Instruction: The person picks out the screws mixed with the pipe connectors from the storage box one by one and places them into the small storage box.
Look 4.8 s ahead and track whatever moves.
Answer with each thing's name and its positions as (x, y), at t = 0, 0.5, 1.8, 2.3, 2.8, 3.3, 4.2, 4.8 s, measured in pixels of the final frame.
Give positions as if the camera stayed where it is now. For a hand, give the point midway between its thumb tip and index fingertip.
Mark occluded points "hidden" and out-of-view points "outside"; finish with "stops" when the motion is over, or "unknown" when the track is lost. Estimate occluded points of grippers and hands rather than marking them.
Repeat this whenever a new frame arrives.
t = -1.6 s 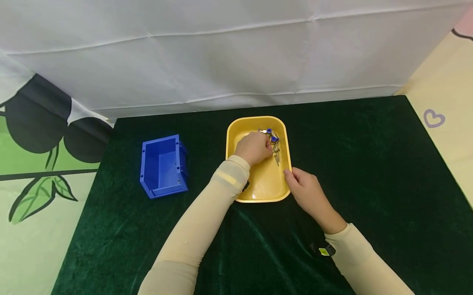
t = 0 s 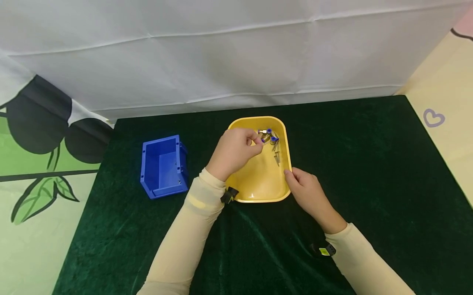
thin silver screw: (267, 143) (233, 137) (200, 141) (172, 148) (168, 151) (174, 152) (167, 151) hidden
left hand: (253, 146) (221, 142) (188, 147) (161, 153) (157, 157) (164, 157) (158, 156) (176, 149)

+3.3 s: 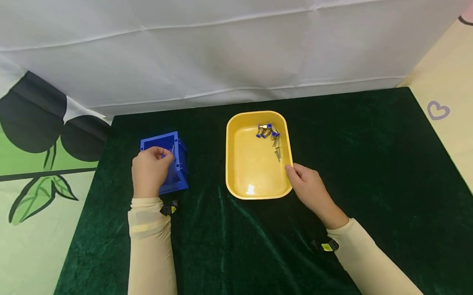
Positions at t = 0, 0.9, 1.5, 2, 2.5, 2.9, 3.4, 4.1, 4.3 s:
left hand: (162, 155) (156, 154) (174, 146) (232, 135) (265, 131) (267, 144) (269, 147) (269, 146) (273, 142)

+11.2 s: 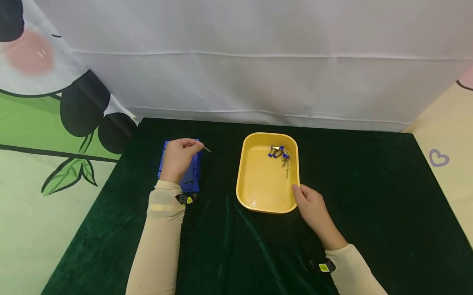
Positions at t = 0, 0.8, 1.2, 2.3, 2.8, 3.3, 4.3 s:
thin silver screw: (207, 149) (188, 157) hidden hidden hidden hidden hidden
left hand: (195, 144) (177, 151) (181, 151) (253, 148) (272, 149) (284, 156) (283, 169)

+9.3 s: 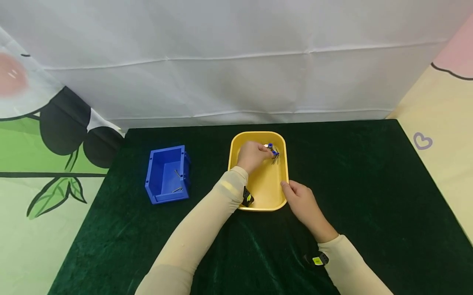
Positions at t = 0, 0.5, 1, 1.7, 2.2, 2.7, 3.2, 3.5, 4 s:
left hand: (265, 154) (267, 161) stops

